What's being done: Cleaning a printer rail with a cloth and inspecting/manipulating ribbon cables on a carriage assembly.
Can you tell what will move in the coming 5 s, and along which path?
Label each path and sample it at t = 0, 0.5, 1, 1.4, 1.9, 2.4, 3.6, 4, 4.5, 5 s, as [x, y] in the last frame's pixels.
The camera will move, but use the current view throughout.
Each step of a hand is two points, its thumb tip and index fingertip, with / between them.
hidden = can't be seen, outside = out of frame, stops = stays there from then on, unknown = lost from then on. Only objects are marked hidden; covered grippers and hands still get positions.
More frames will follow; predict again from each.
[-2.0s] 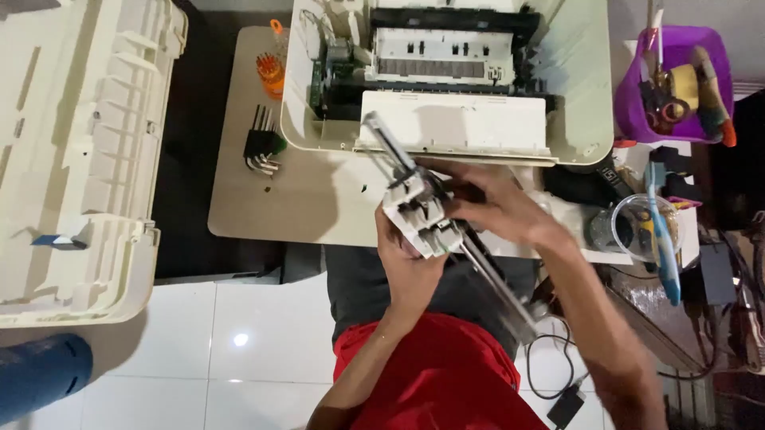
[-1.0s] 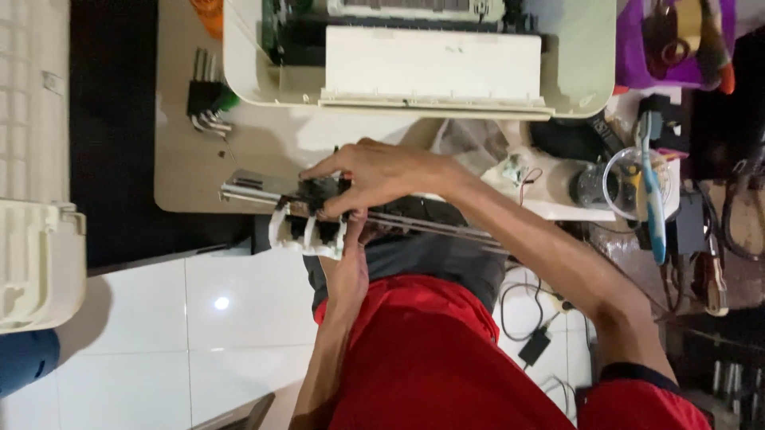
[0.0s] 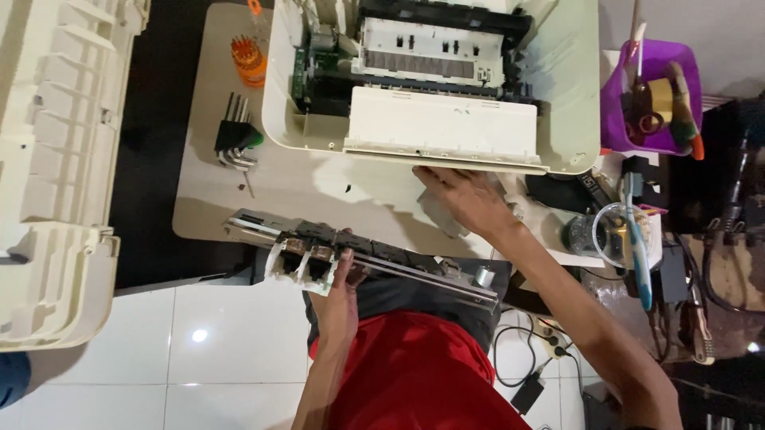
printer carriage and metal rail assembly: [362, 258] [365, 254] [363, 257] [354, 262] [341, 269] [333, 276] [366, 257] [373, 238] [373, 221] [382, 219]
grey cleaning cloth: [452, 205] [452, 206] [454, 207] [451, 197] [447, 187] [351, 183] [416, 209] stops
small orange-handled screwdriver: hidden hidden hidden hidden hidden hidden [495, 199] [517, 207] [521, 185] [526, 181]
left hand: [352, 255]/[310, 257] [360, 258]/[326, 255] [355, 254]/[325, 228] [345, 252]/[328, 227] [323, 279]/[303, 240] [318, 288]/[320, 274] [348, 246]/[348, 224] [339, 233]/[332, 217] [359, 227]/[351, 226] [372, 218]/[357, 215]
right hand: [447, 188]/[422, 180] [440, 187]/[427, 167] [447, 186]/[440, 166] [434, 214]/[466, 185] [447, 197]/[453, 197] [361, 194]/[337, 187] [469, 200]/[459, 185] [504, 223]/[505, 202] [519, 193]/[514, 181] [525, 190]/[517, 180]

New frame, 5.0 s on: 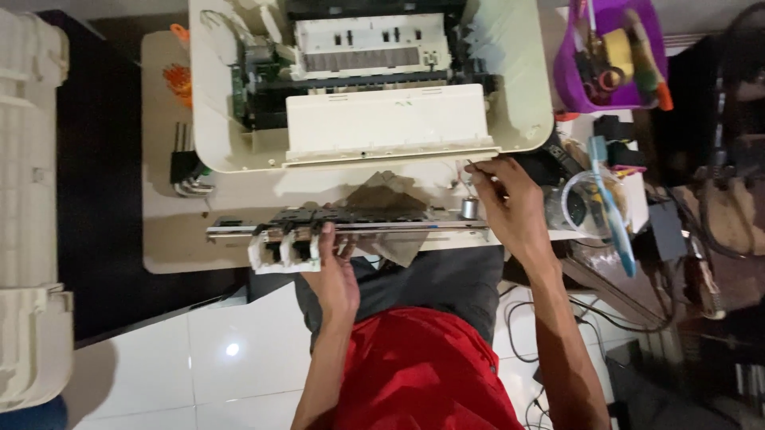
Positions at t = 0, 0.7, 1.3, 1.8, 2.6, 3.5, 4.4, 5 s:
printer carriage and metal rail assembly: [349, 226] [357, 226] [355, 224] [338, 231] [363, 217] [364, 219] stops
small orange-handled screwdriver: [477, 168] hidden hidden hidden hidden [442, 196] stops
left hand: [336, 227]/[325, 225] [308, 271]/[342, 243] [339, 279]/[332, 296] [317, 267]/[295, 237] [359, 234]/[296, 182] [347, 239]/[311, 188] [359, 233]/[315, 179] [359, 232]/[309, 179]
right hand: [477, 178]/[468, 169] [408, 225]/[411, 208] [425, 223]/[429, 204] [419, 267]/[432, 254] [447, 243]/[440, 247] [433, 196]/[428, 190] [426, 201]/[422, 199] [419, 202]/[420, 198]

